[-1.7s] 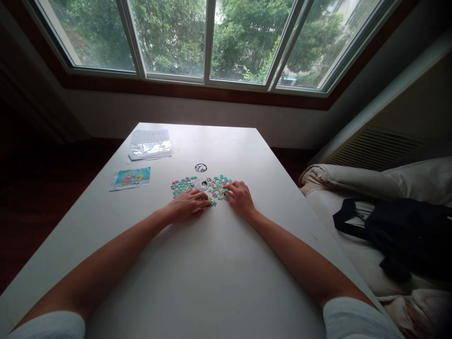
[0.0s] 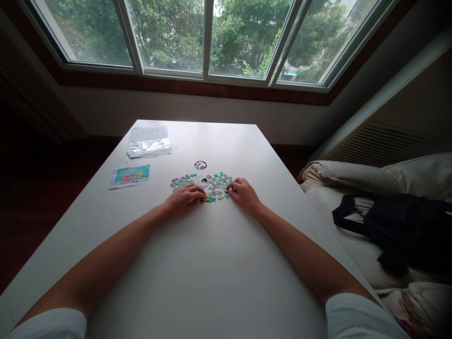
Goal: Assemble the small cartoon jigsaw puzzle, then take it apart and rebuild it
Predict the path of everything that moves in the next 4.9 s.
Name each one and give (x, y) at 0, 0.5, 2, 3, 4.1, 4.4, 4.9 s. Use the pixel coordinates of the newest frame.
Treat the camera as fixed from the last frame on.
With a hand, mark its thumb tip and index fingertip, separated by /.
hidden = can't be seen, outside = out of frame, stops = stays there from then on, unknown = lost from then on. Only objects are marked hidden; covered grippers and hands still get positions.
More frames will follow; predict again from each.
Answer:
small jigsaw piece: (228, 188) (229, 188) (213, 199) (211, 200) hidden hidden hidden
left hand: (199, 199)/(207, 200) (199, 198)/(206, 200) (201, 203)/(209, 201) (202, 203)/(211, 202) (202, 201)/(209, 201) (200, 199)/(208, 199) (188, 184)/(191, 182)
right hand: (229, 191)/(227, 191) (229, 190)/(229, 189) (216, 201)/(213, 201) (214, 204)/(212, 205) (212, 209)/(208, 209) (212, 211)/(208, 211) (213, 209)/(209, 207)

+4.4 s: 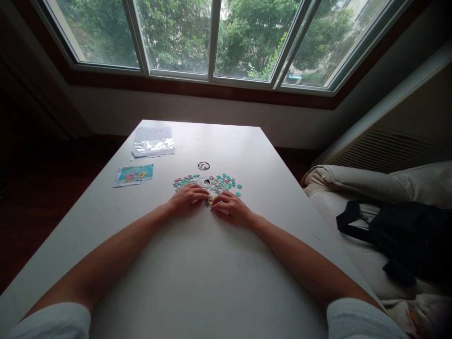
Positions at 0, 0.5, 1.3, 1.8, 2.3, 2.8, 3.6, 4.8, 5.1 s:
small jigsaw piece: hidden hidden hidden hidden hidden (190, 182) (190, 184) (203, 196) (204, 197)
left hand: (204, 200)/(212, 200) (192, 184)/(195, 183) (190, 184)/(192, 184) (190, 184)/(192, 184) (190, 184)/(190, 182) (191, 182)/(189, 184) (190, 184)/(190, 184) (202, 196)/(203, 197) (203, 196)/(204, 197)
right hand: (215, 213)/(211, 212) (217, 210)/(212, 208) (219, 205)/(216, 205) (219, 205)/(217, 205) (219, 204)/(216, 205) (219, 204)/(216, 205) (218, 205)/(215, 205) stops

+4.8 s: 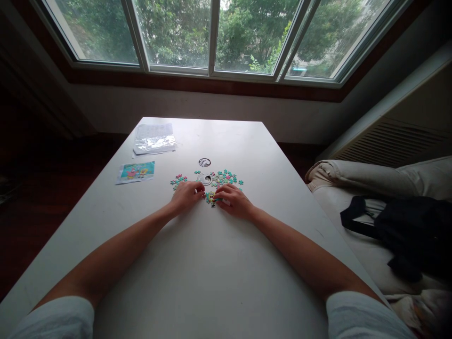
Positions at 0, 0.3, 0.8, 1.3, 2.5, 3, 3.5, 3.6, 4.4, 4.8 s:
right hand: (218, 202)/(213, 200) (217, 203)/(213, 201) (217, 203)/(213, 201) (217, 204)/(212, 201) (217, 207)/(211, 204) (226, 190)/(222, 185) (227, 189)/(225, 188) stops

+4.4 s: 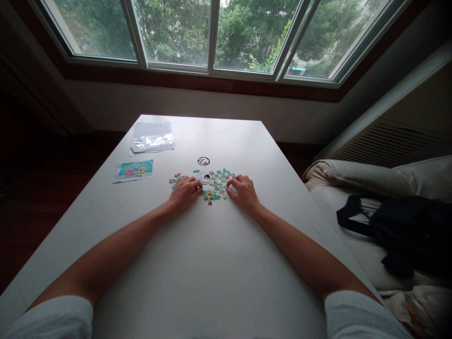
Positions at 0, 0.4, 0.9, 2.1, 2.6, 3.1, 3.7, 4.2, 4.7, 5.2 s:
partly assembled cartoon jigsaw: (210, 196) (210, 196) (210, 197) (212, 207) (208, 207) (208, 207) (208, 207) (208, 207) (209, 198) (209, 196)
small jigsaw piece: hidden hidden hidden hidden hidden (191, 191) (193, 196) (194, 197) (195, 198) (197, 200)
left hand: (201, 189)/(202, 190) (201, 189)/(202, 191) (205, 193)/(206, 193) (209, 218)/(212, 211) (189, 199)/(186, 203) (189, 194)/(189, 195) (192, 199)/(195, 197) (196, 199)/(197, 196) (194, 201)/(197, 199) (196, 204)/(199, 200)
right hand: (228, 188)/(227, 186) (229, 188)/(225, 185) (229, 187)/(227, 185) (235, 186)/(233, 187) (233, 189)/(229, 191) (229, 189)/(229, 191) (231, 191)/(228, 193) (218, 205)/(217, 202) (216, 201)/(211, 196) (216, 198)/(213, 192)

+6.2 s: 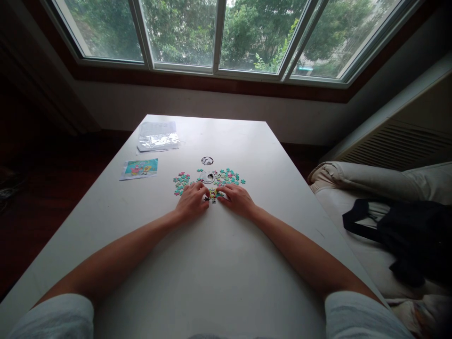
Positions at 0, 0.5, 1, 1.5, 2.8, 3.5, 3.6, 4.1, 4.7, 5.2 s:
small pile of loose jigsaw pieces: (182, 183) (182, 183) (182, 183) (182, 183) hidden (194, 180) stops
larger pile of loose jigsaw pieces: (228, 177) (228, 177) (228, 177) (228, 177) (228, 177) (222, 177) (221, 177) (221, 180) (222, 181) (224, 185)
left hand: (206, 201)/(210, 197) (211, 202)/(212, 200) (209, 202)/(211, 200) (209, 206)/(214, 205) (198, 191)/(200, 186) (201, 191)/(196, 170) (203, 191)/(200, 169) (202, 184)/(204, 171) (201, 186)/(205, 174) (200, 183)/(205, 179)
right hand: (219, 198)/(217, 191) (218, 197)/(216, 191) (219, 198)/(216, 191) (219, 198)/(217, 191) (226, 189)/(224, 187) (220, 183)/(222, 169) (217, 183)/(218, 168) (216, 187)/(214, 175) (217, 185)/(214, 176) (224, 181)/(222, 178)

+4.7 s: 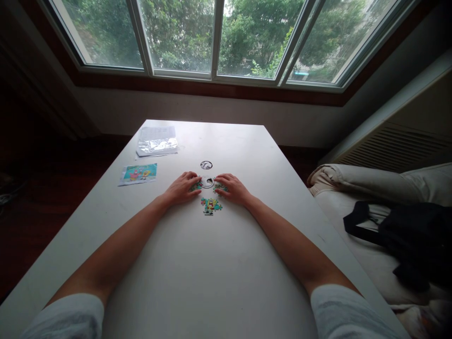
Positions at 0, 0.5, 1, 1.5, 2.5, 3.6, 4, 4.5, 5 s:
small jigsaw piece: hidden (217, 181) (217, 181) (218, 180) (233, 175) (237, 175) (236, 176) hidden hidden
left hand: (200, 191)/(204, 178) (199, 188)/(204, 184) (200, 190)/(206, 188) (203, 196)/(210, 189) (200, 188)/(206, 184) (197, 186)/(201, 179) (199, 190)/(203, 179) (192, 176)/(199, 172) (183, 171)/(189, 167)
right hand: (216, 190)/(213, 181) (223, 186)/(221, 183) (221, 187)/(220, 185) (223, 184)/(222, 185) (235, 176)/(232, 175) (238, 176)/(239, 176) (239, 178)/(237, 177) (234, 178)/(232, 178) (220, 189)/(214, 182)

